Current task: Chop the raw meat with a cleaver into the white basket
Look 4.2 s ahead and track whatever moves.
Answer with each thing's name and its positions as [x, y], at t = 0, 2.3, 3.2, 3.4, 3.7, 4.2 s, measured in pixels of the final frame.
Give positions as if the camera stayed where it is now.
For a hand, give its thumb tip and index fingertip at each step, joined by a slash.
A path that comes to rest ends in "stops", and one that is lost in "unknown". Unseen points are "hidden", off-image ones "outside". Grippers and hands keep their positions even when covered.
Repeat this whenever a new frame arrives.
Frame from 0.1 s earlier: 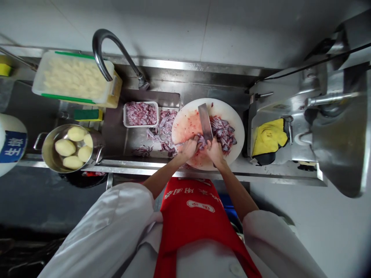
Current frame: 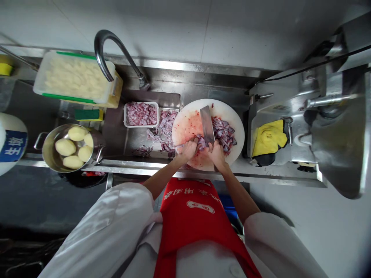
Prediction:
steel cleaver: [208, 126] hidden [192, 125] [192, 125] [195, 124] [184, 131]
raw meat piece: [199, 144] [192, 145] [185, 148] [184, 148] [177, 152] [179, 151]
left hand: [200, 143]/[198, 140] [190, 147]/[191, 148] [180, 153]/[182, 150] [178, 154]/[179, 152] [176, 152]/[177, 153] [178, 151]/[179, 151]

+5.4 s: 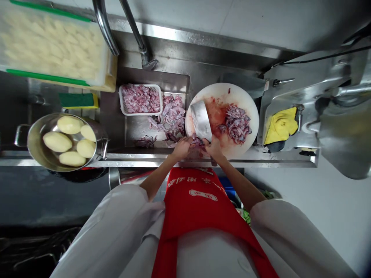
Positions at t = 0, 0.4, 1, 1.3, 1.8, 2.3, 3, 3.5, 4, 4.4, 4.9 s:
steel cleaver: [201, 121] [198, 122] [230, 116] [216, 128] [209, 117] [205, 118] [198, 106] [184, 114] [225, 116] [223, 115] [207, 105]
raw meat piece: [196, 143] [195, 149] [184, 142] [199, 138] [198, 139] [194, 139] [191, 139] [190, 137] [203, 114] [192, 133] [189, 133]
left hand: [194, 144]/[194, 141] [189, 150]/[189, 150] [181, 145]/[182, 146] [196, 140]/[197, 141] [195, 141]/[195, 142] [192, 141]/[192, 142] [188, 139]/[188, 142] [187, 139]/[187, 141] [204, 115]/[197, 107] [186, 140]/[179, 136] [184, 137]/[176, 134]
right hand: [205, 139]/[206, 137] [204, 139]/[208, 137] [229, 133]/[232, 131] [222, 144]/[223, 142] [212, 140]/[213, 138] [215, 137]/[215, 135] [206, 125]/[206, 123] [196, 130]/[196, 129] [230, 132]/[230, 129] [228, 132]/[228, 129] [216, 121]/[217, 119]

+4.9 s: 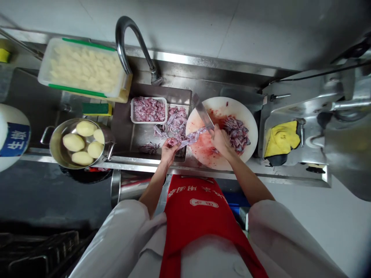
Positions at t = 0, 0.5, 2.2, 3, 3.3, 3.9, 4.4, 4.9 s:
steel cleaver: [204, 115] [204, 119] [207, 124] [213, 117] [207, 133] [217, 137] [217, 133] [208, 131]
raw meat piece: [187, 140] [181, 139] [196, 141] [201, 146] [200, 148] [209, 146] [204, 148] [197, 149]
left hand: [181, 143]/[174, 140] [176, 139]/[169, 137] [194, 141]/[188, 141] [197, 148]/[194, 146] [196, 147]/[193, 145] [209, 156]/[210, 152] [194, 153]/[192, 155] [191, 152]/[189, 152]
right hand: [212, 130]/[214, 128] [211, 135]/[212, 133] [217, 141]/[218, 139] [217, 141]/[219, 140] [214, 153]/[215, 153] [221, 154]/[222, 152] [218, 156]/[219, 154] [207, 154]/[211, 152]

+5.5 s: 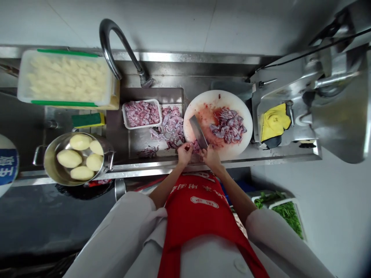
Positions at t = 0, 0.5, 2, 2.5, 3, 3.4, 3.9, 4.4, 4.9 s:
steel cleaver: [199, 133] [231, 132] [225, 136] [209, 113] [209, 122] [202, 128] [211, 122] [208, 141] [213, 129]
raw meat piece: [195, 146] [208, 143] [207, 137] [205, 138] [205, 139] [203, 141] [206, 141] [206, 146] [206, 150]
left hand: [193, 144]/[193, 146] [212, 145]/[205, 140] [209, 144]/[206, 138] [196, 144]/[194, 142] [200, 142]/[199, 143] [205, 143]/[202, 141] [203, 147]/[193, 140] [206, 144]/[199, 135] [209, 153]/[208, 151]
right hand: [204, 150]/[205, 149] [233, 148]/[233, 146] [235, 150]/[234, 149] [222, 133]/[221, 131] [222, 137]/[223, 135] [213, 141]/[214, 140] [223, 143]/[223, 140] [219, 151]/[219, 149] [223, 142]/[222, 140]

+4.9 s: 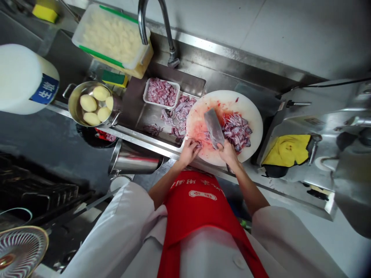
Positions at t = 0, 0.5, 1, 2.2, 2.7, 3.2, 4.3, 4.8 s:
steel cleaver: [214, 129] [214, 127] [194, 125] hidden [252, 153] [248, 161] [226, 142] [221, 120]
raw meat piece: [198, 145] [199, 138] hidden [209, 131] [185, 109] hidden hidden hidden
raw meat piece: hidden hidden hidden hidden hidden hidden [212, 127] [199, 138]
left hand: [199, 149]/[200, 147] [193, 139]/[192, 139] [198, 142]/[200, 141] [210, 137]/[211, 135] [188, 111]/[190, 111] [185, 95]/[187, 95] [209, 125]/[207, 127] [188, 147]/[189, 149]
right hand: [218, 146]/[219, 144] [219, 147]/[221, 146] [200, 142]/[202, 140] unknown

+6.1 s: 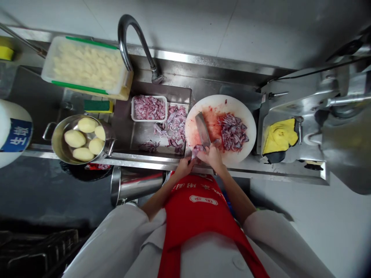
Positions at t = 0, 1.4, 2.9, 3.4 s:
steel cleaver: [203, 130] [208, 122] [204, 127] [218, 115]
raw meat piece: [198, 151] [203, 142] [199, 144] [202, 143]
left hand: [196, 159]/[194, 165] [203, 152]/[199, 158] [193, 148]/[190, 151] [190, 147]/[187, 150]
right hand: [205, 149]/[207, 148] [210, 142]/[210, 143] [208, 145]/[208, 147] [219, 143]/[219, 141]

